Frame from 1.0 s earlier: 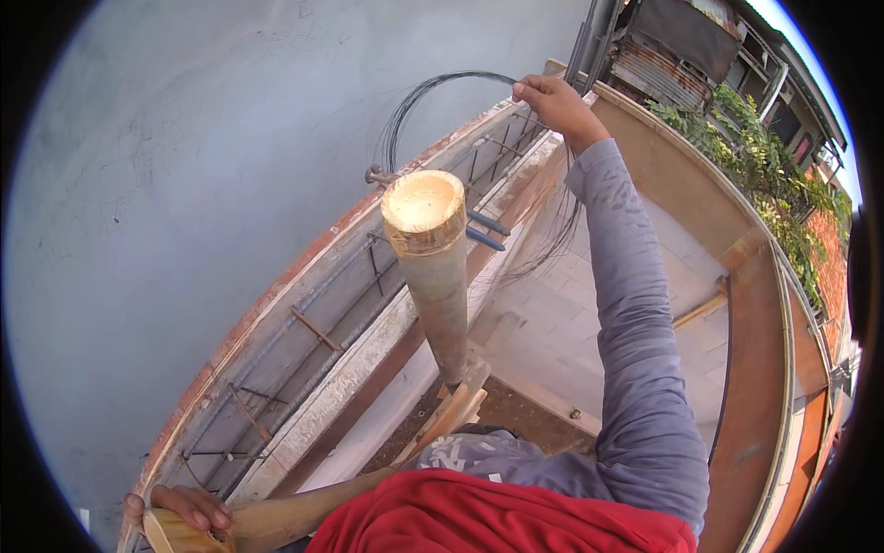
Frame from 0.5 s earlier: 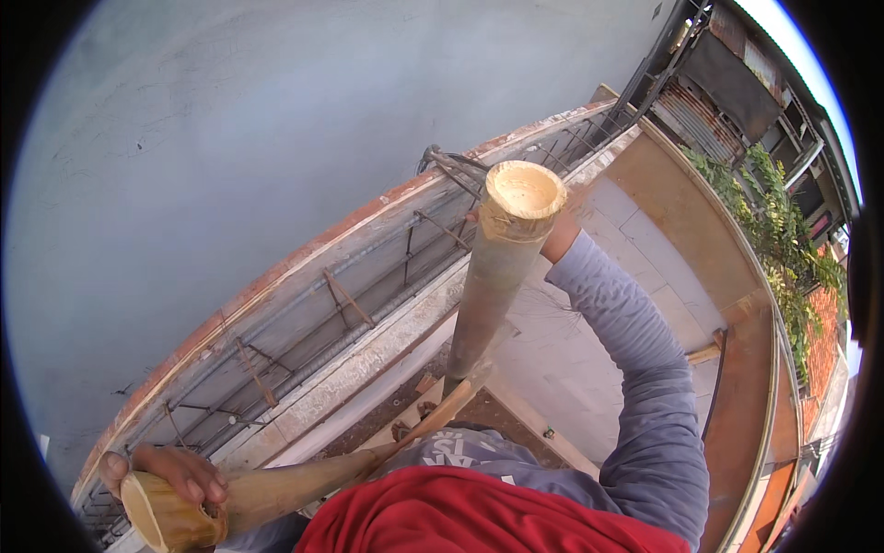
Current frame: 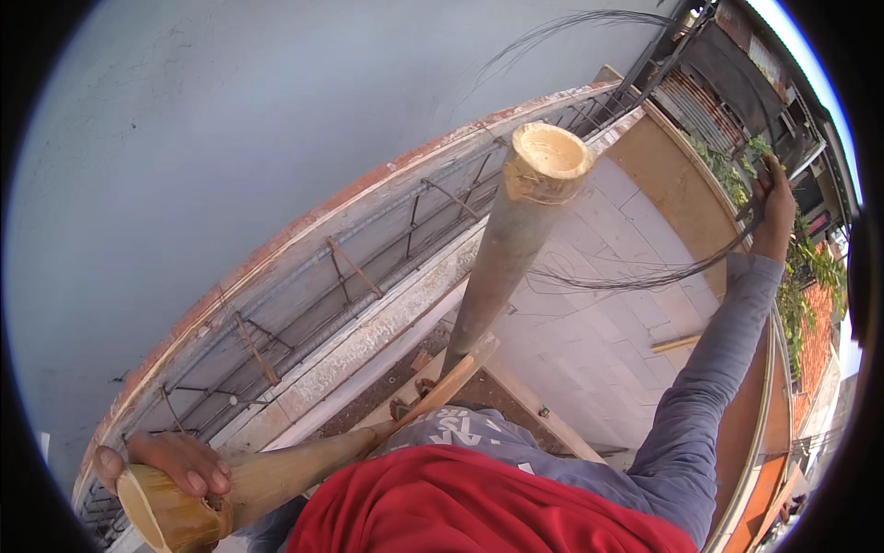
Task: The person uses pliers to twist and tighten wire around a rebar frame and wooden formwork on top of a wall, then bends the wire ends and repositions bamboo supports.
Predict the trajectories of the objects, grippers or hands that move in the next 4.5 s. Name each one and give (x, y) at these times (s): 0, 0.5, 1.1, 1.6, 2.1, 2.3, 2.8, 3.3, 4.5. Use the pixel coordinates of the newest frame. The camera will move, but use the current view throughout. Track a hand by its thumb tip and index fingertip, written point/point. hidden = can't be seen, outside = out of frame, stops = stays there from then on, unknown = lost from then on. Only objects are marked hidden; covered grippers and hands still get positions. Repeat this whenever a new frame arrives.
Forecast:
coil of thin tie wire: (698, 265) (674, 271) (641, 280) (545, 192) (491, 255) (475, 274) (465, 281) (489, 290) (496, 285)
dark metal pincer pliers: (757, 205) (757, 302) (610, 296) (523, 234) (473, 296) (456, 315) (429, 316) (429, 322) (464, 307)
left hand: (178, 545)/(99, 424) (98, 452)/(108, 371) (175, 401)/(192, 399) (128, 374)/(142, 379) unknown
right hand: (773, 165)/(766, 163) (756, 269)/(747, 270) (609, 284)/(594, 300) (532, 243)/(525, 268) (466, 294)/(463, 307) (443, 319)/(441, 322) (439, 323)/(434, 333) (429, 330)/(420, 334) (462, 315)/(453, 324)

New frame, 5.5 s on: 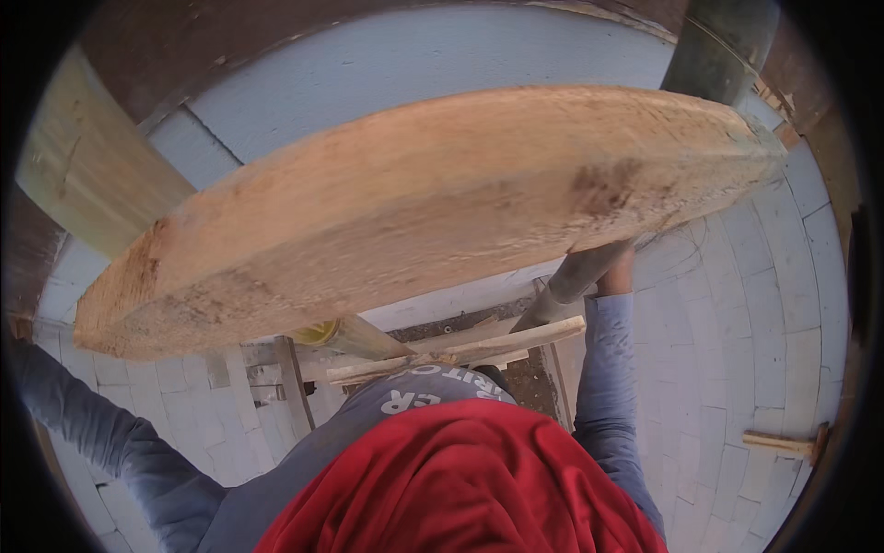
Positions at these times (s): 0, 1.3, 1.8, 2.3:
coil of thin tie wire: hidden (653, 309) (625, 336) (663, 359)
left hand: (31, 286)/(33, 265) (243, 367)/(274, 268) unknown
right hand: (585, 227)/(580, 220) (612, 222)/(594, 208) (618, 227)/(604, 216) (641, 208)/(637, 188)

